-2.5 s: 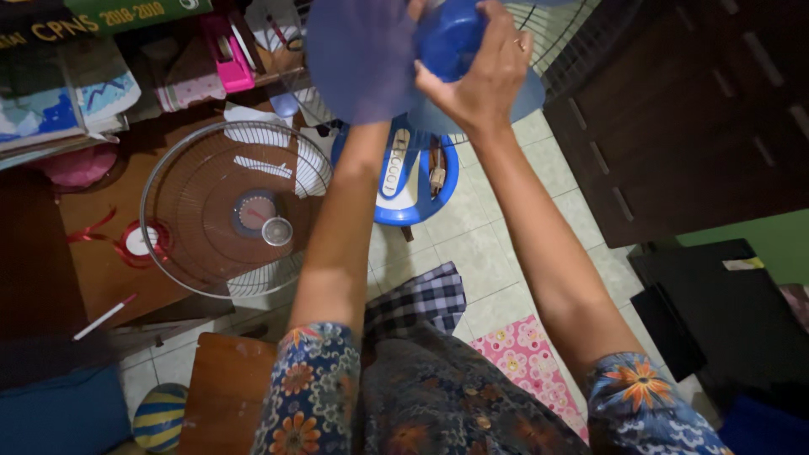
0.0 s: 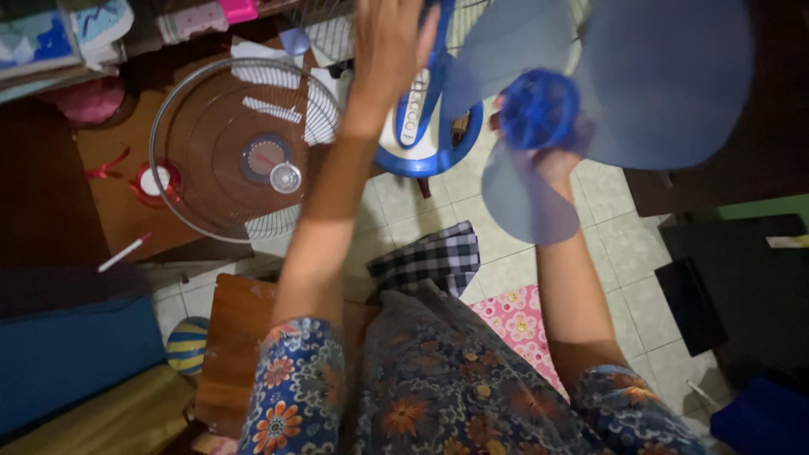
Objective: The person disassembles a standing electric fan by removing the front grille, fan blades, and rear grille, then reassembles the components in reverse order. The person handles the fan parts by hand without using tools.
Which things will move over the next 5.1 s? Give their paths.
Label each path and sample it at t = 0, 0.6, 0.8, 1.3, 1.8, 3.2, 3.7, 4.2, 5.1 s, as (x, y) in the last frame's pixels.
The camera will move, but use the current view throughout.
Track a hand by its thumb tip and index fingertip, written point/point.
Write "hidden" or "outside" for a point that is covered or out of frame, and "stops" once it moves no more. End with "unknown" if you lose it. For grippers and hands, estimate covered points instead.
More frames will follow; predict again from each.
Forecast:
blue plastic fan blade: (540, 110) (307, 182) (250, 166) (262, 151) (241, 155) stops
black wire rear grille: (453, 10) (453, 10) (453, 10) (453, 10) (453, 10) hidden hidden outside outside
right hand: (593, 109)/(529, 77) (344, 156)/(319, 162) (318, 147)/(302, 162) (317, 158)/(327, 130) (384, 140)/(381, 120) unknown

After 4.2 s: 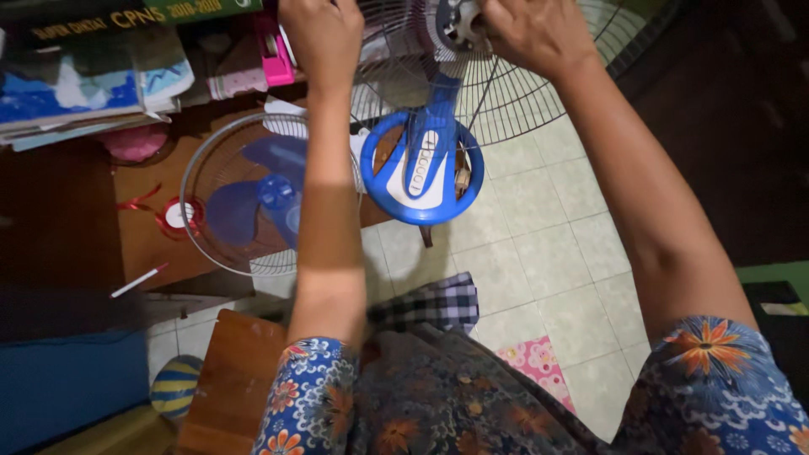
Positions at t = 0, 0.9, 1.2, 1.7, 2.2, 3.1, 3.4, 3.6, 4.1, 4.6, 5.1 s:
black wire rear grille: (460, 21) (477, 10) (483, 6) outside outside (488, 9) (485, 12) (483, 12) (480, 5) stops
white plastic lock nut: (469, 21) (487, 15) (493, 15) (486, 9) (493, 7) (488, 19) (483, 24) (480, 22) (483, 15) stops
right hand: (495, 21)/(497, 9) (473, 35)/(508, 1) (481, 38)/outside (508, 31)/(494, 7) (497, 37)/outside (469, 37)/outside (494, 49)/(490, 11) (496, 43)/(491, 8) (462, 32)/outside (497, 29)/outside (497, 34)/outside

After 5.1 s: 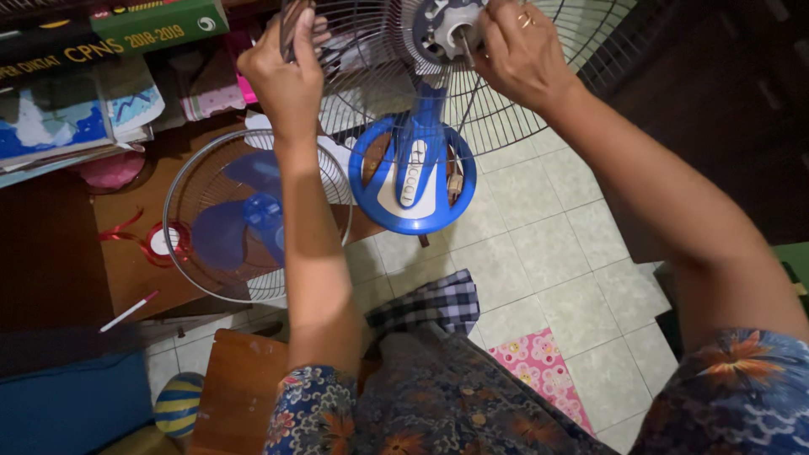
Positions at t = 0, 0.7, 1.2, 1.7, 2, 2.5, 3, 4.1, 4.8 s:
right hand: (476, 51)/(482, 18) (426, 39)/(478, 2) (478, 54)/(452, 31) (427, 63)/(491, 17) (434, 43)/(483, 11) (477, 45)/(452, 7) (437, 73)/(499, 5) (439, 49)/(482, 17) (477, 45)/(459, 30)

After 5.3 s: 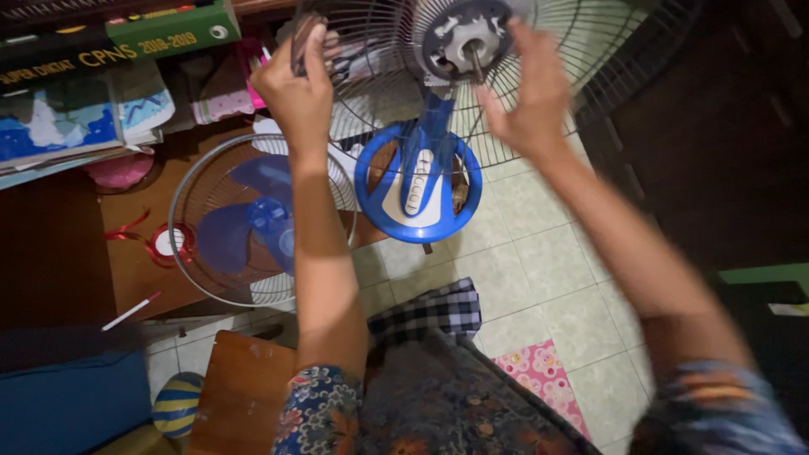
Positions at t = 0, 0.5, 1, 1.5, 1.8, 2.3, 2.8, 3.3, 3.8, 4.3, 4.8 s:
right hand: (478, 83)/(514, 16) (468, 63)/(476, 21) (493, 62)/(477, 17) (456, 60)/(488, 21) (491, 60)/(460, 44) (443, 54)/(494, 33) (494, 60)/(462, 29) (440, 56)/(497, 33) (472, 65)/(465, 23) (432, 67)/(498, 28) (468, 63)/(473, 21)

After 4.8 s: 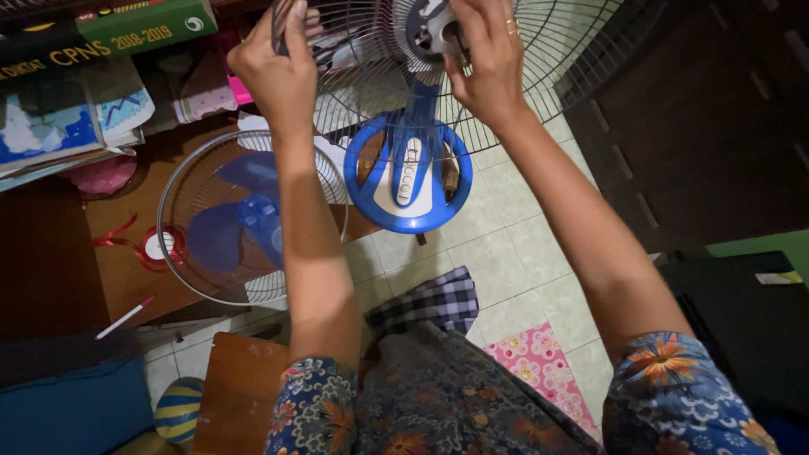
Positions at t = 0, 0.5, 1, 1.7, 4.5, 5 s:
right hand: (452, 48)/(455, 4) (430, 64)/(498, 10) (450, 52)/(462, 7) (425, 39)/(475, 15) (340, 212)/(332, 199) (392, 172)/(387, 154)

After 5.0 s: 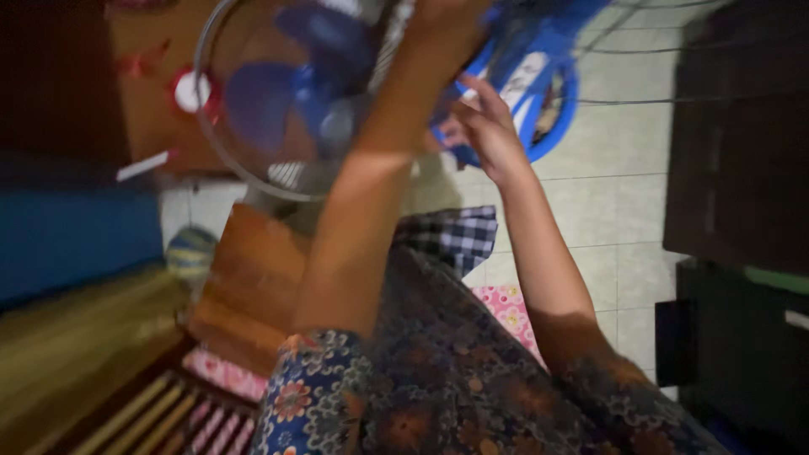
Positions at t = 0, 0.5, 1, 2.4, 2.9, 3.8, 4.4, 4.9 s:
black wire rear grille: hidden outside (662, 4) (320, 106) (336, 109) (336, 109) (324, 121) (386, 145)
right hand: (460, 111)/(459, 84) (677, 114)/(716, 82) (689, 153)/(715, 136) (443, 129)/(449, 112) (691, 178)/(626, 131) (463, 155)/(463, 126) (436, 133)/(438, 112) (500, 194)/(513, 166)

